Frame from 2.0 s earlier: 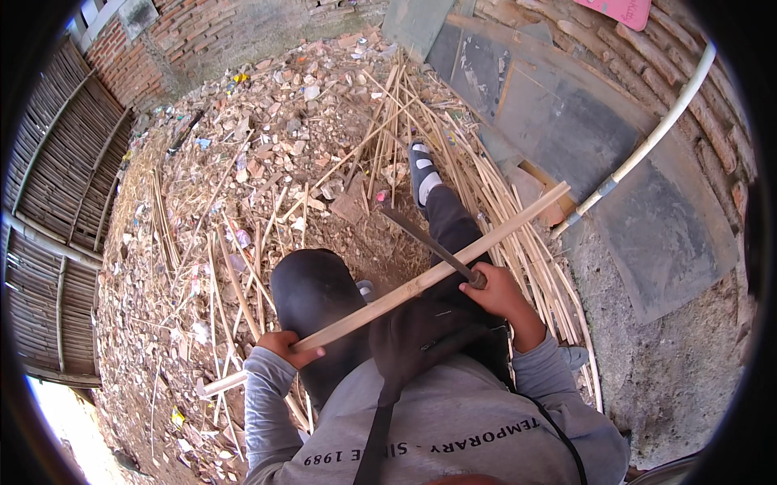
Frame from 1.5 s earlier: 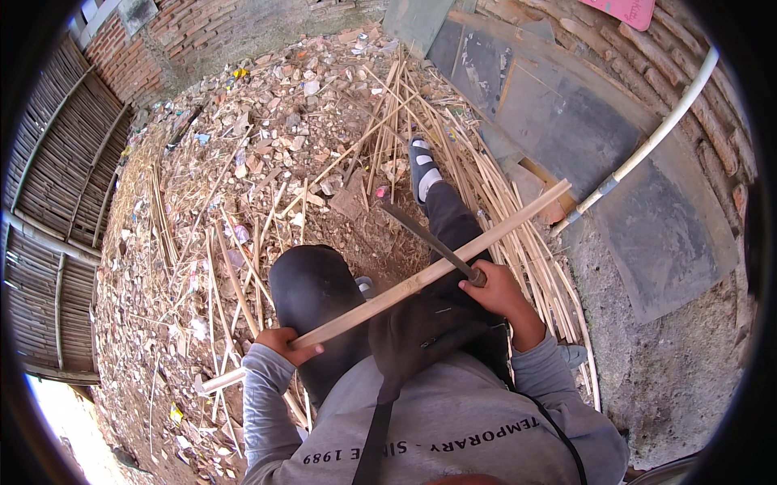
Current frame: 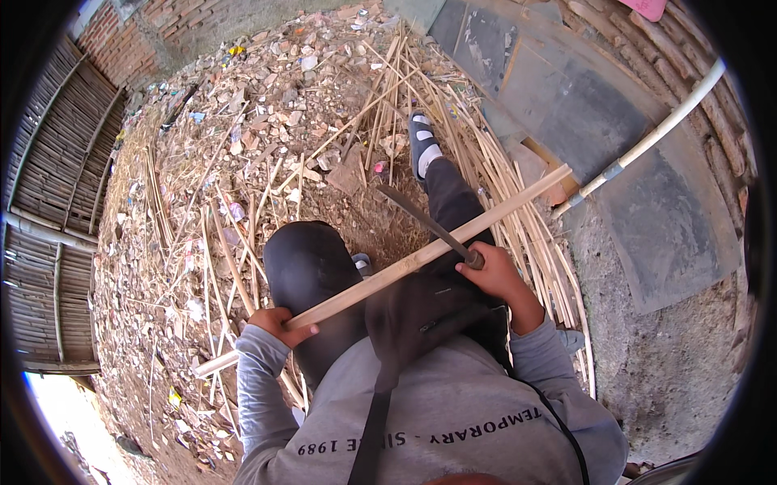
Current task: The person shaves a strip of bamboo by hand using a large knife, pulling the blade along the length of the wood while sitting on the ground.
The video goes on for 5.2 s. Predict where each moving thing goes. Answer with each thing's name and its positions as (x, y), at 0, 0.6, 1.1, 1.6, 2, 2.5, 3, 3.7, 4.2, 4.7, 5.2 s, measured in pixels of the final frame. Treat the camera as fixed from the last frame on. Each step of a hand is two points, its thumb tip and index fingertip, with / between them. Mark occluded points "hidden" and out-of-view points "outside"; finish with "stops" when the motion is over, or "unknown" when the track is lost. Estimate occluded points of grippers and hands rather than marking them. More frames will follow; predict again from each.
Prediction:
large dark-bladed knife: (432, 226) (432, 226) (433, 225) (426, 225) (415, 233) (438, 209) (411, 250) (429, 221) (419, 239) (423, 240) (428, 233)
right hand: (458, 268)/(471, 260) (458, 268)/(471, 260) (458, 268)/(470, 260) (459, 265)/(471, 259) (456, 267)/(463, 258) (468, 255)/(481, 251) (464, 268)/(479, 262) stops

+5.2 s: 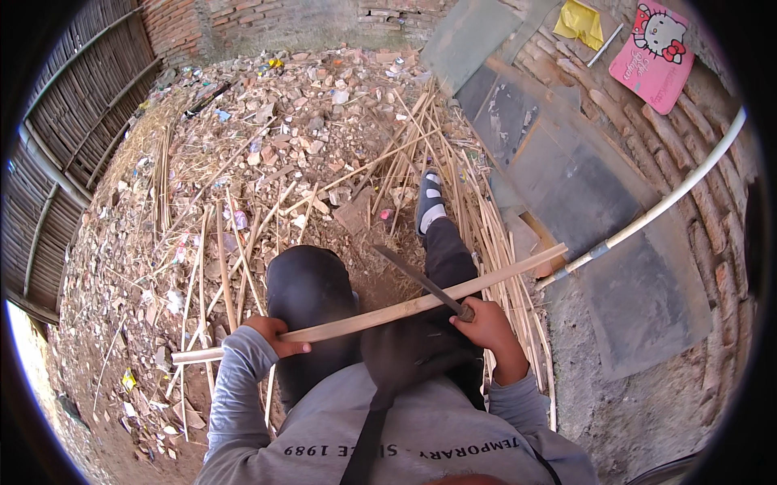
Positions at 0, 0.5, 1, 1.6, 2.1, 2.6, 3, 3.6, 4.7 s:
large dark-bladed knife: (425, 283) (427, 277) (428, 273) (431, 276) (446, 271) (436, 268) (429, 281) stops

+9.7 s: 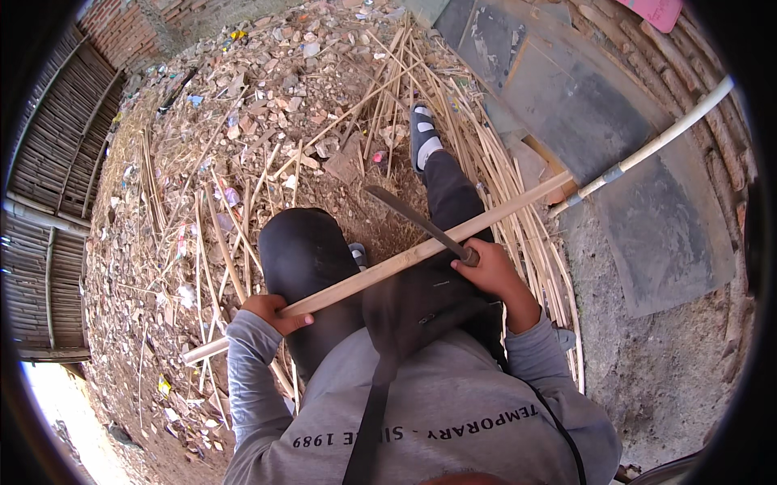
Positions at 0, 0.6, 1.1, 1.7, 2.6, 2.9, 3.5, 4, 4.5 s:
large dark-bladed knife: (425, 224) (425, 223) (426, 225) (440, 235) (415, 242) (434, 214) (421, 231) (412, 242) (428, 225)
right hand: (454, 265)/(466, 257) (454, 266)/(467, 259) (455, 266)/(467, 259) (475, 269)/(487, 266) (466, 264)/(479, 257) (469, 255)/(481, 251) (463, 265)/(476, 260) (457, 270)/(471, 265) (466, 262)/(479, 258)

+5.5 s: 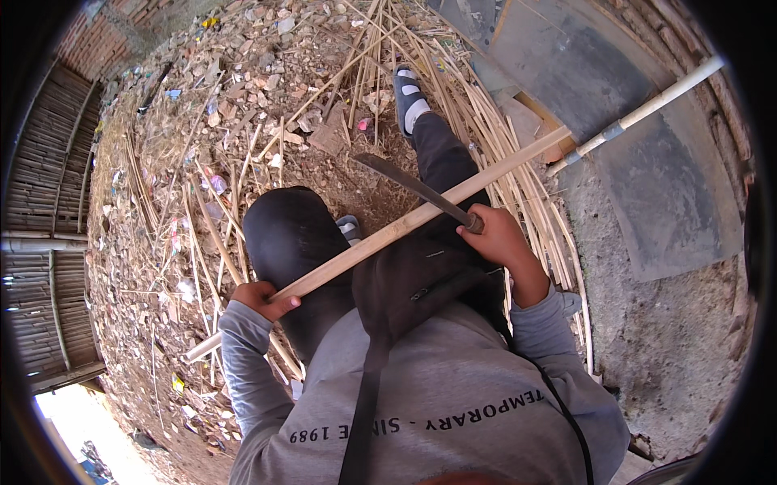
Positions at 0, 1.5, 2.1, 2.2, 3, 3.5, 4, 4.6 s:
large dark-bladed knife: (421, 189) (434, 182) (435, 181) (436, 181) (438, 180) (436, 178) (437, 178) (446, 172)

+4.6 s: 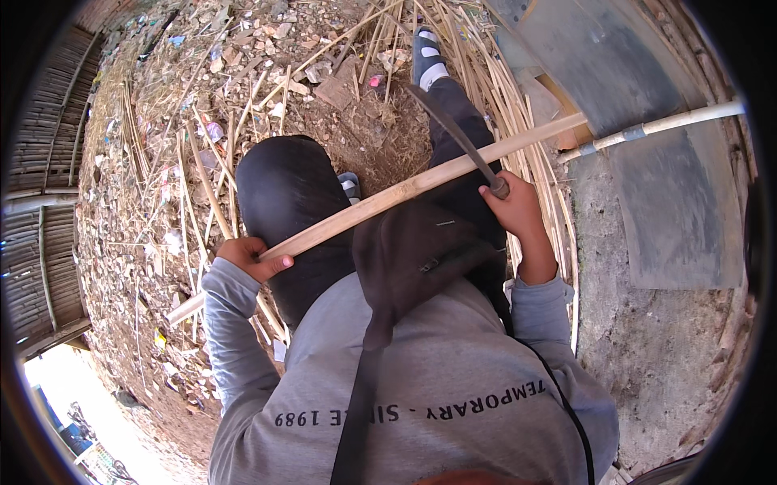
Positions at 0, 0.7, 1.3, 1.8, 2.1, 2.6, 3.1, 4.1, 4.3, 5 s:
large dark-bladed knife: (461, 139) (461, 128) (421, 160) (427, 160) (461, 126) (477, 120) (457, 131) (446, 145) stops
left hand: (292, 264)/(262, 263) (295, 260)/(266, 262) (296, 257)/(269, 251) (295, 251)/(271, 250) (295, 248)/(271, 251) stops
right hand: (479, 192)/(491, 190) (485, 187)/(498, 184) (465, 199)/(478, 191) (466, 203)/(479, 197) (475, 185)/(488, 184) (482, 180)/(495, 178) (474, 187)/(488, 185) (465, 198)/(479, 193) stops

